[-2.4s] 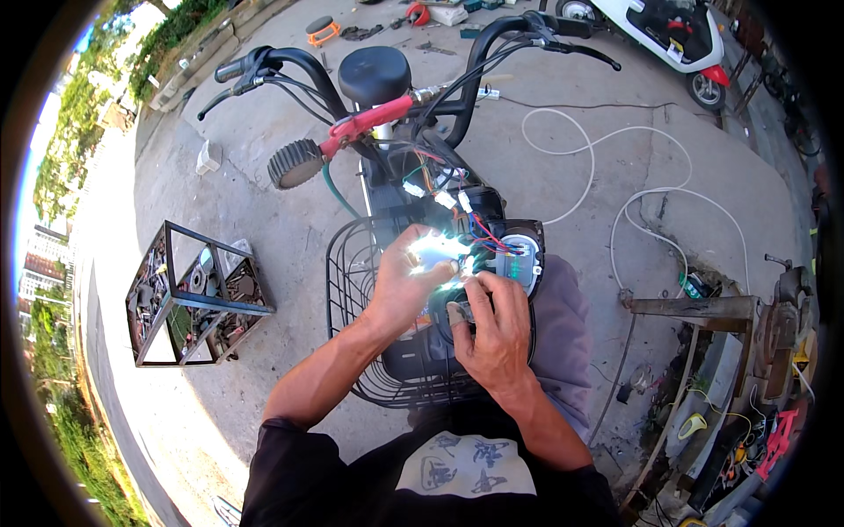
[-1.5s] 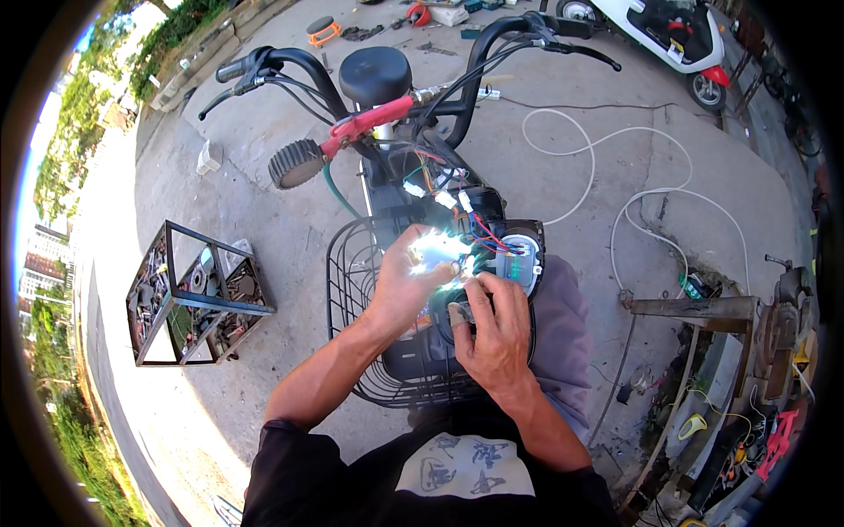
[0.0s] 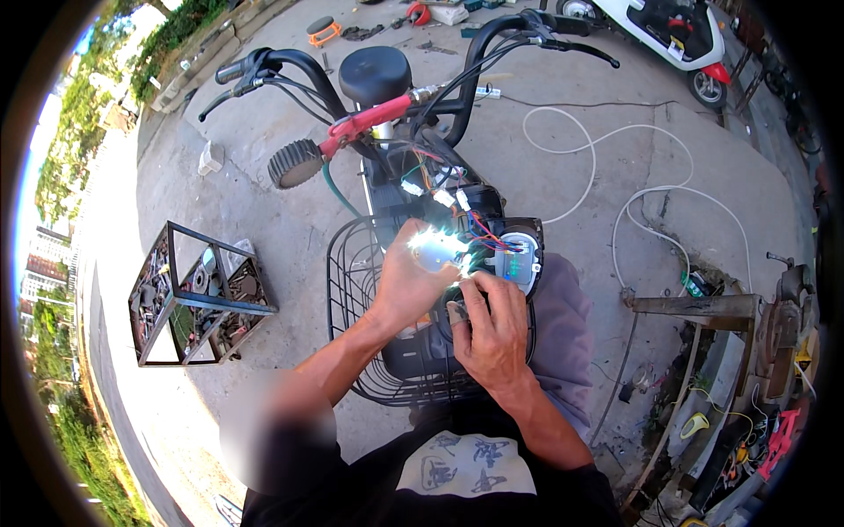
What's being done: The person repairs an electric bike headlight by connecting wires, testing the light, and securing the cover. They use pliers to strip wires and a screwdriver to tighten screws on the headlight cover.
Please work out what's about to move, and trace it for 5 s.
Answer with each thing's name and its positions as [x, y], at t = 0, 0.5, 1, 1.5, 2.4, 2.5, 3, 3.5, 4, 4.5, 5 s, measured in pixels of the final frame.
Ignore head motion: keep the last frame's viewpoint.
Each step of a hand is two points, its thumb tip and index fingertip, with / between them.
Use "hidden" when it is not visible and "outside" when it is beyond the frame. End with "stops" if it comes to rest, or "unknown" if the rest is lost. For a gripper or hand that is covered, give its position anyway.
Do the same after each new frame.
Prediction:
round LED headlight board: [439, 254] [439, 258] [441, 259] [440, 260] [452, 276] [455, 279] [450, 280] [451, 279] [451, 279] [451, 274] [453, 271]
left hand: [455, 264]/[442, 237] [433, 267]/[437, 237] [418, 256]/[443, 238] [419, 251]/[443, 237] [437, 256]/[438, 250] [442, 260]/[437, 256] [458, 276]/[450, 251] [456, 277]/[454, 249] [453, 278]/[450, 251] [442, 268]/[447, 244] [444, 256]/[447, 239]
right hand: [458, 308]/[464, 277] [457, 308]/[464, 275] [458, 307]/[462, 274] [458, 308]/[460, 273] [462, 304]/[480, 265] [467, 306]/[485, 263] [473, 293]/[481, 263] [477, 298]/[479, 263] [473, 295]/[478, 262] [479, 295]/[482, 263] [482, 290]/[486, 258]

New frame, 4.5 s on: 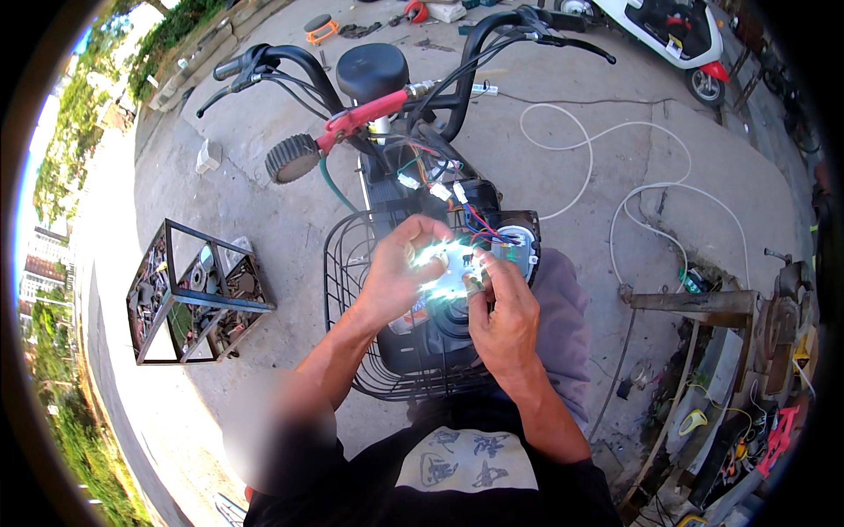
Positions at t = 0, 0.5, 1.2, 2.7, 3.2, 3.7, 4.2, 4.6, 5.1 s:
round LED headlight board: [448, 267] [450, 265] [446, 261] [446, 256] [449, 254] [446, 238] [439, 239] [435, 242] [432, 243]
left hand: [439, 262]/[444, 238] [441, 250]/[444, 233] [440, 246]/[445, 228] [437, 260]/[439, 222] [422, 255]/[445, 238] [420, 228]/[434, 237] [414, 231]/[422, 226] [412, 230]/[419, 227] [419, 250]/[425, 240]
right hand: [476, 289]/[479, 256] [479, 283]/[483, 252] [479, 287]/[479, 260] [478, 289]/[476, 257] [483, 279]/[484, 254] [498, 261]/[500, 246] [597, 278]/[609, 256] [560, 281]/[574, 268] [561, 280]/[574, 267]

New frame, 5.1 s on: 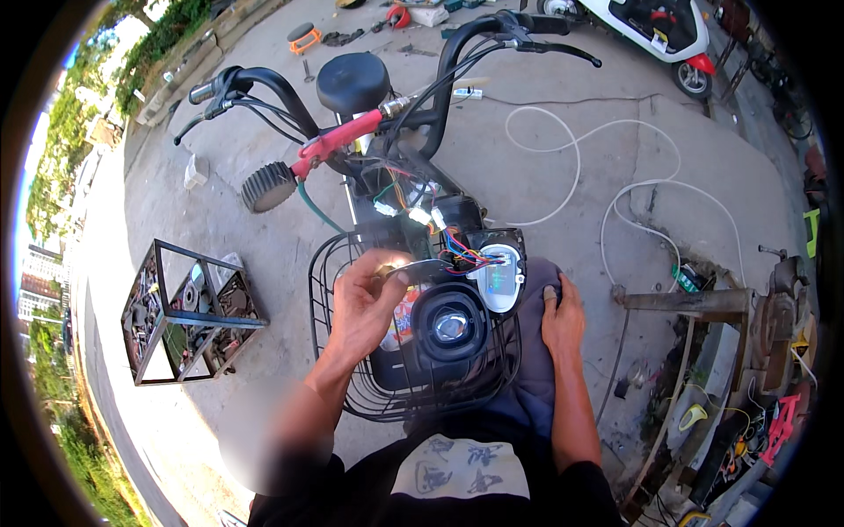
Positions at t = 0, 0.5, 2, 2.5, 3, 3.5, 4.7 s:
round LED headlight board: [415, 266] [417, 269] [430, 305] [414, 301] [415, 294] [413, 286] [415, 296]
black headlight cover with white display panel: [501, 274] [501, 274] [501, 271] [460, 286] [477, 261] [467, 264] [467, 264]
left hand: [402, 274]/[408, 263] [403, 278]/[405, 270] [441, 333]/[429, 301] [451, 329]/[421, 289] [440, 305]/[418, 280] [429, 287]/[406, 275] [532, 23]/[510, 41]
right hand: [551, 290]/[564, 276] [551, 290]/[564, 277] [497, 294]/[515, 258] [458, 324]/[483, 278] [506, 294]/[502, 268] [546, 284]/[546, 262] [533, 288]/[548, 266]

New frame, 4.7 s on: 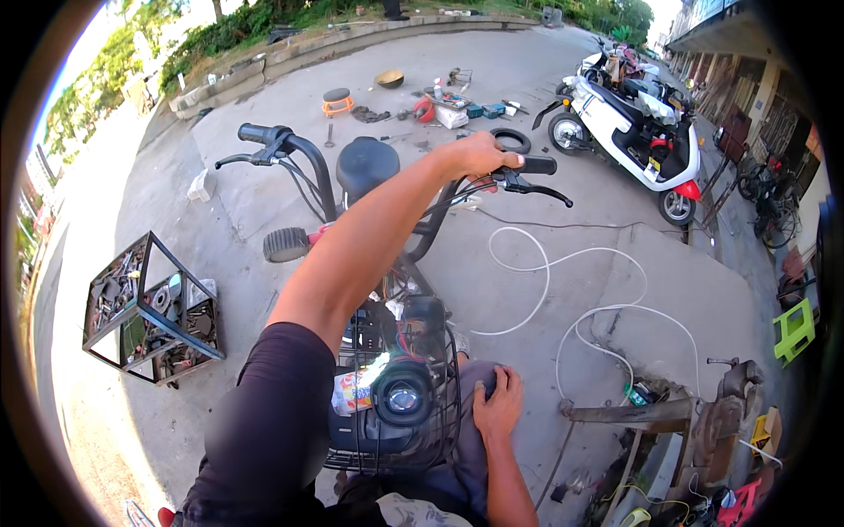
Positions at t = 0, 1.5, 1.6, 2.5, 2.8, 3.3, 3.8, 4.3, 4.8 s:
black headlight cover with white display panel: [430, 343] [430, 343] [430, 343] [430, 343] [430, 343] [430, 343] [430, 343] [430, 343] [433, 370]
left hand: [526, 161]/[505, 172] [512, 152]/[483, 166] [501, 147]/[476, 160] [304, 130]/[296, 141] [304, 133]/[300, 143] [296, 112]/[289, 124] [283, 199]/[276, 171] [386, 397]/[393, 344] [387, 416]/[397, 377]
right hand: [479, 387]/[496, 370] [478, 381]/[495, 365] [479, 381]/[495, 366] [477, 383]/[494, 366] [477, 382]/[494, 366] [477, 382]/[494, 366] [479, 388]/[492, 372] [478, 396]/[493, 377] [429, 400]/[463, 366]

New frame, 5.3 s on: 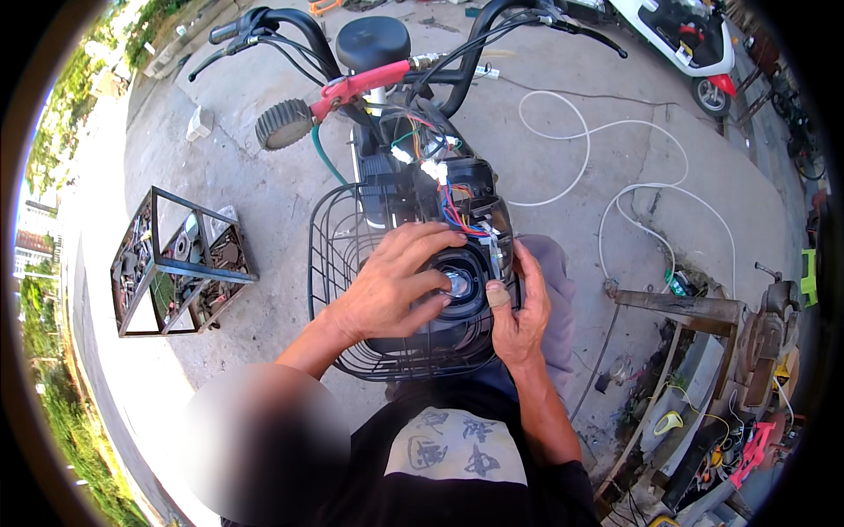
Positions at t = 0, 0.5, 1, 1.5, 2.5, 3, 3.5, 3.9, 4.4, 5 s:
left hand: [440, 302]/[442, 287] [450, 302]/[452, 281] [446, 300]/[450, 270] [446, 300]/[448, 269] [443, 298]/[448, 268] [443, 300]/[447, 268] [418, 271]/[417, 233] [410, 281]/[411, 228] [402, 287]/[416, 228] [417, 293]/[416, 230]

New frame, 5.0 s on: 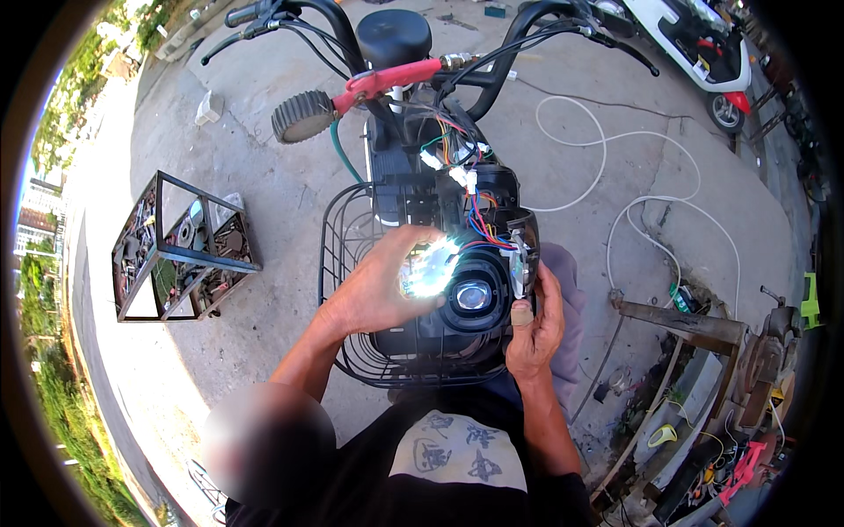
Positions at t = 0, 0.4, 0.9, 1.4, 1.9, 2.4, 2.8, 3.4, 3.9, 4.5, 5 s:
round LED headlight board: [430, 266] [431, 261] [433, 247] [431, 254] [437, 262] [434, 261] [432, 258] [433, 265] stops
left hand: [433, 301]/[436, 235] [445, 289]/[439, 234] [431, 250]/[442, 245] [438, 268]/[444, 246] [435, 301]/[438, 252] [430, 298]/[438, 251] [423, 290]/[437, 248] [429, 299]/[436, 247] [443, 310]/[438, 249] [441, 305]/[442, 248] [428, 303]/[439, 248]

